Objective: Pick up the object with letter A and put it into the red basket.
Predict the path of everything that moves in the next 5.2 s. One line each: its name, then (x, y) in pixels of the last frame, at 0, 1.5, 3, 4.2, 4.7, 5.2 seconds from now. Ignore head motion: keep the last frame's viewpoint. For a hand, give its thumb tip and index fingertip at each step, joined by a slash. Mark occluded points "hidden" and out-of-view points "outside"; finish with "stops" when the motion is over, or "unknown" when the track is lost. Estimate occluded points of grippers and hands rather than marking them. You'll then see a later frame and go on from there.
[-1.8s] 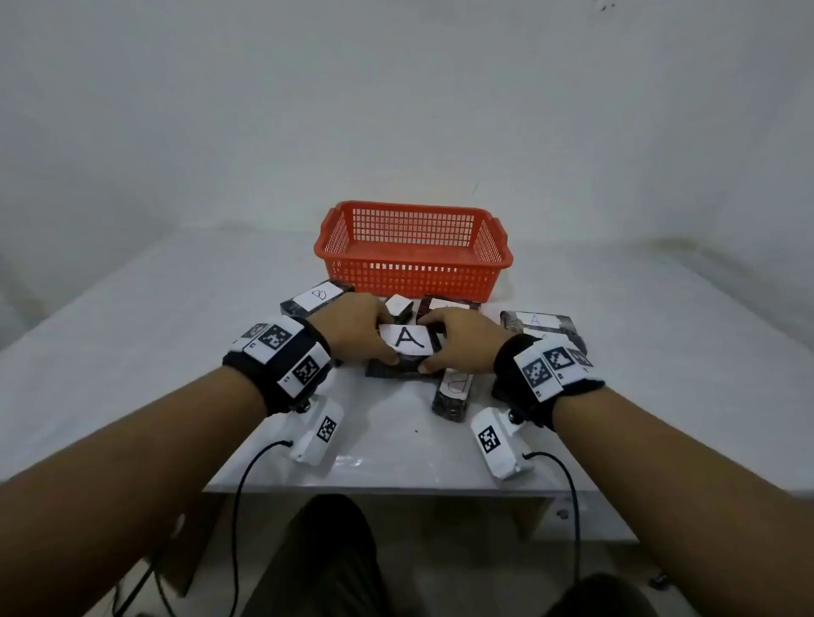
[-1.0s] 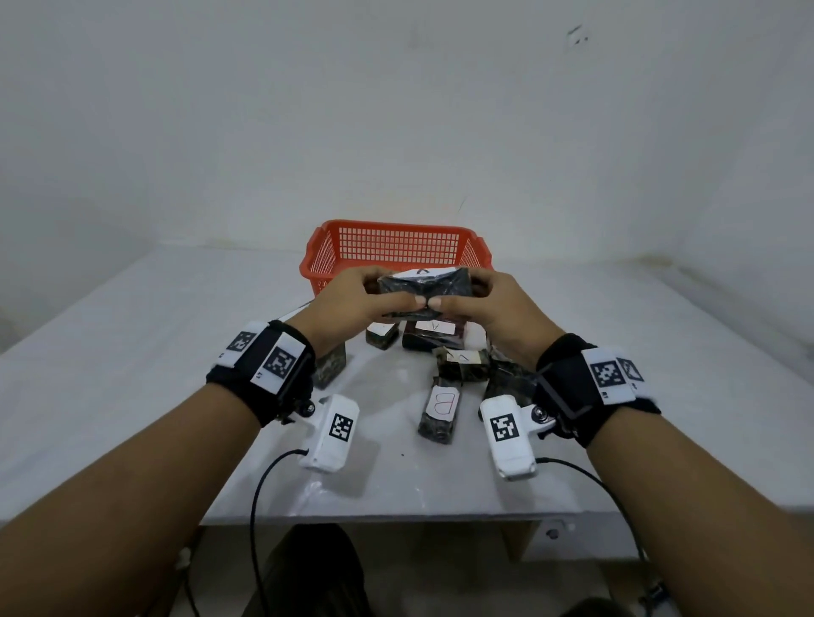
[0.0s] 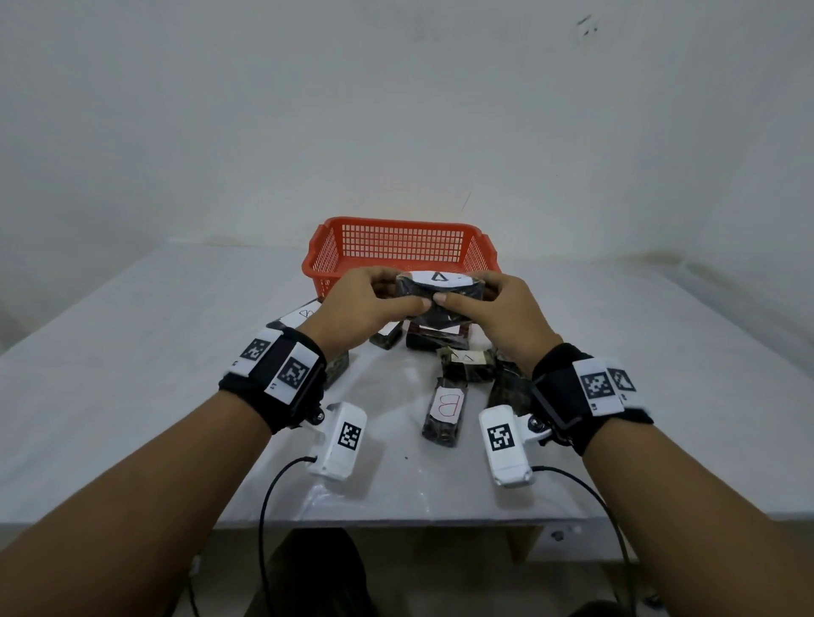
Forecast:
left hand: (424, 303)/(421, 287) (418, 286)/(420, 277) (441, 307)/(427, 271) (424, 301)/(420, 280) (420, 321)/(409, 270) (415, 295)/(419, 283)
right hand: (436, 296)/(445, 281) (444, 286)/(440, 285) (452, 289)/(447, 286) (449, 300)/(453, 280) (451, 282)/(443, 286) (447, 283)/(446, 276)

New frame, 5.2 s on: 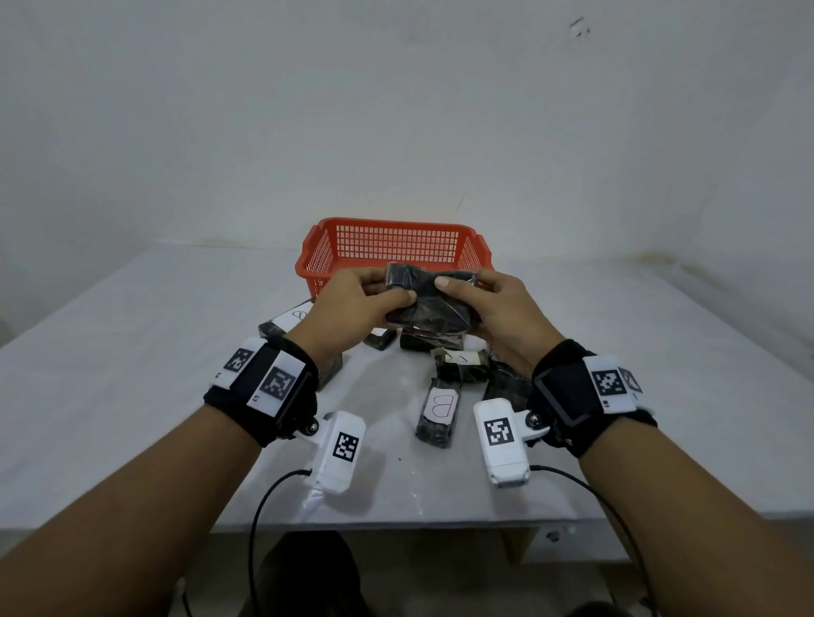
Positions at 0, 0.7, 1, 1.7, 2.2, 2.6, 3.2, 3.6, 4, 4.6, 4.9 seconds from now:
left hand: (408, 296)/(412, 283) (407, 274)/(406, 273) (402, 286)/(401, 281) (408, 317)/(401, 284) (423, 292)/(407, 270) (419, 296)/(403, 267) (423, 312)/(419, 286) (425, 316)/(421, 281) (432, 303)/(418, 264) (428, 319)/(421, 270) (431, 299)/(434, 288)
right hand: (440, 283)/(439, 276) (439, 282)/(439, 277) (437, 299)/(441, 281) (441, 285)/(428, 292) (438, 306)/(429, 286) (440, 301)/(432, 284) (438, 313)/(433, 280) (429, 336)/(436, 273) (434, 306)/(437, 281) (442, 282)/(430, 295) (439, 285)/(432, 292)

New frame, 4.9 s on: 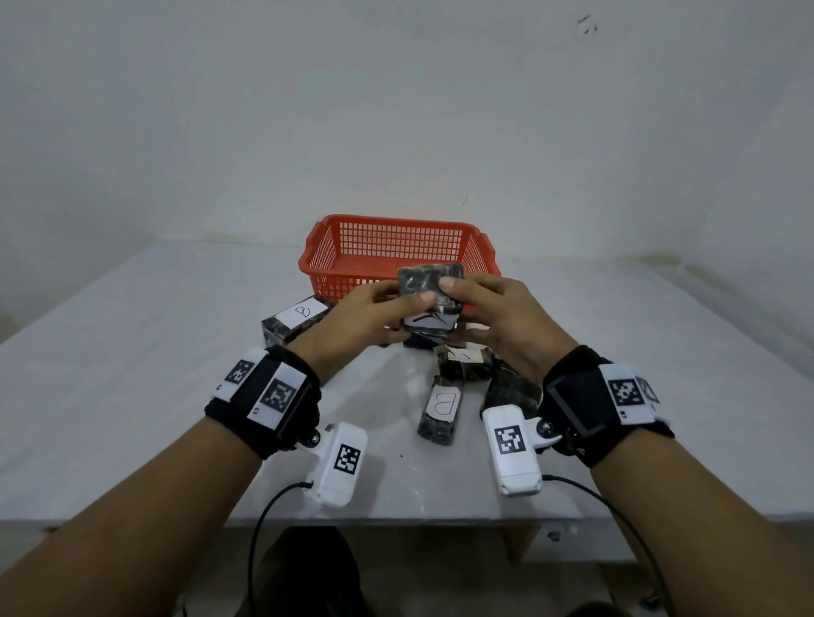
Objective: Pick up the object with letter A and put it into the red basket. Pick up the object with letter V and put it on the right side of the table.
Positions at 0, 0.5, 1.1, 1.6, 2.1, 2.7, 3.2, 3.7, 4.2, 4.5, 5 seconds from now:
black wrapped block with bold black A label: (430, 299) (432, 301) (426, 298) (431, 274) (392, 217) (372, 217) (369, 240) (366, 246) (365, 247) (367, 246) (357, 248)
left hand: (435, 295)/(437, 285) (417, 282)/(424, 293) (411, 274)/(422, 283) (404, 252)/(394, 240) (373, 215)/(376, 218) (355, 215)/(357, 218) (358, 240)/(347, 237) (344, 237)/(342, 242) (350, 239)/(344, 242) (352, 232)/(349, 232) (374, 170)/(362, 176)
right hand: (443, 281)/(435, 289) (440, 288)/(431, 284) (440, 278)/(431, 283) (441, 273)/(439, 265) (404, 216)/(408, 220) (378, 208)/(387, 218) (377, 229)/(385, 237) (372, 246)/(379, 252) (369, 245)/(377, 249) (373, 241)/(382, 245) (387, 183)/(395, 176)

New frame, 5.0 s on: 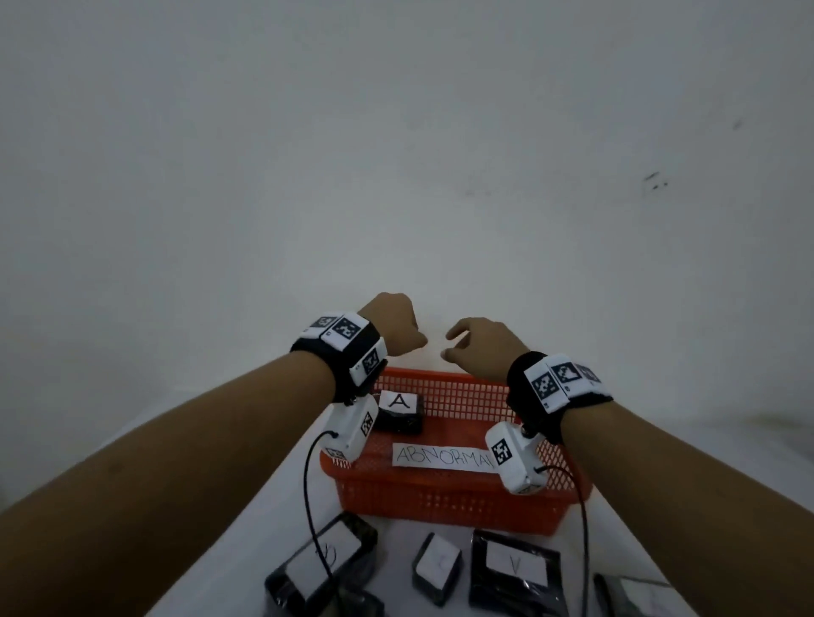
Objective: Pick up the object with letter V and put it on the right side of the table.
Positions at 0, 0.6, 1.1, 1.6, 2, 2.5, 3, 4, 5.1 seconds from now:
dark camouflage block with small blue A label: (360, 604) (360, 604) (356, 587) (394, 538) (423, 532) (463, 522) (481, 520) (500, 526) (509, 520)
left hand: (424, 336)/(410, 342) (420, 542)/(406, 520) outside outside/(389, 580) (452, 590)/(424, 579) (468, 594)/(470, 567) (486, 571)/(489, 562) (508, 593)/(510, 564) (523, 585)/(523, 552)
right hand: (440, 352)/(447, 339) (425, 594)/(425, 524) outside outside/(399, 568) outside/(413, 575) (485, 580)/(471, 564) (502, 608)/(488, 559) (534, 589)/(513, 563) (547, 616)/(524, 564)

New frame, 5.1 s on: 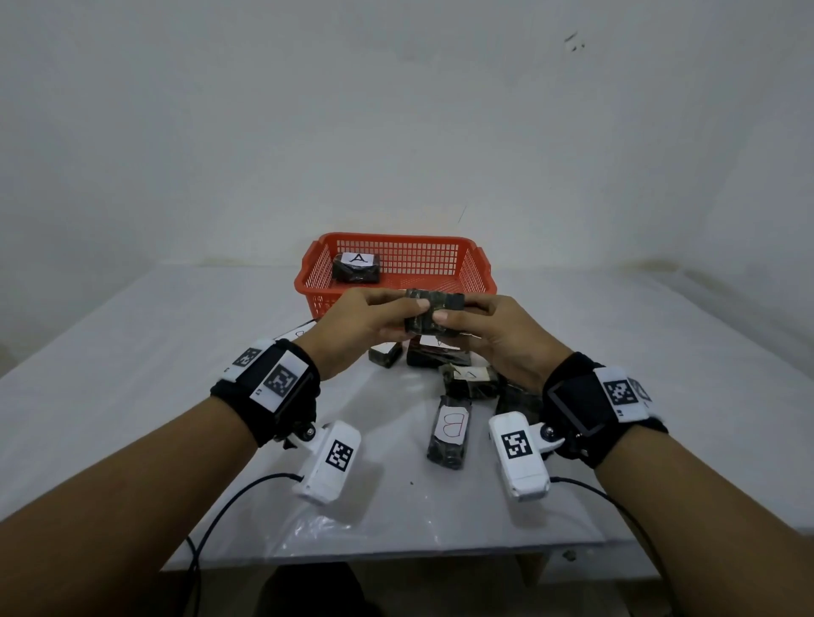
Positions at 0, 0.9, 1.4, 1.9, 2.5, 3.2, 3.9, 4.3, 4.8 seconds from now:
dark camouflage block with small blue A label: (435, 313) (441, 315) (440, 319) (441, 328) (439, 320) (440, 324) (441, 323) (436, 327) (439, 330)
left hand: (423, 303)/(430, 299) (428, 304)/(438, 296) (422, 309)/(431, 297) (423, 314)/(432, 304) (431, 312)/(437, 300) (424, 315)/(433, 308) (430, 320)/(436, 306) (422, 317)/(429, 313) (426, 344)/(438, 307)
right hand: (437, 318)/(430, 304) (447, 306)/(439, 305) (441, 323)/(435, 307) (449, 313)/(444, 306) (449, 321)/(442, 307) (444, 331)/(440, 311) (449, 325)/(442, 311) (443, 336)/(440, 312) (450, 336)/(447, 301)

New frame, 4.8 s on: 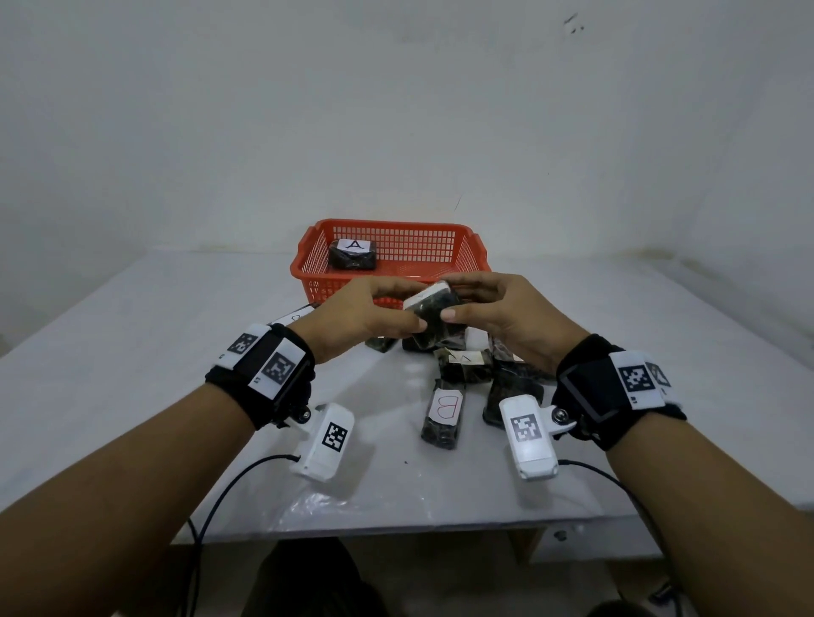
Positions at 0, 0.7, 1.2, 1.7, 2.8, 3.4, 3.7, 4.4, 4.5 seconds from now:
dark camouflage block with small blue A label: (434, 313) (429, 308) (425, 305) (430, 297) (434, 298) (435, 308) (443, 304) stops
left hand: (421, 327)/(433, 290) (422, 338)/(427, 281) (413, 316)/(421, 281) (425, 316)/(417, 272) (418, 294)/(421, 277) (427, 307)/(432, 288) (431, 331)/(431, 276) (451, 310)/(441, 282) (435, 295)/(437, 285)
right hand: (444, 318)/(442, 284) (441, 299)/(440, 291) (451, 294)/(444, 288) (444, 290)/(433, 289) (444, 295)/(435, 293) (450, 299)/(446, 290) (453, 299)/(442, 302) (459, 294)/(459, 288) (459, 294)/(460, 284)

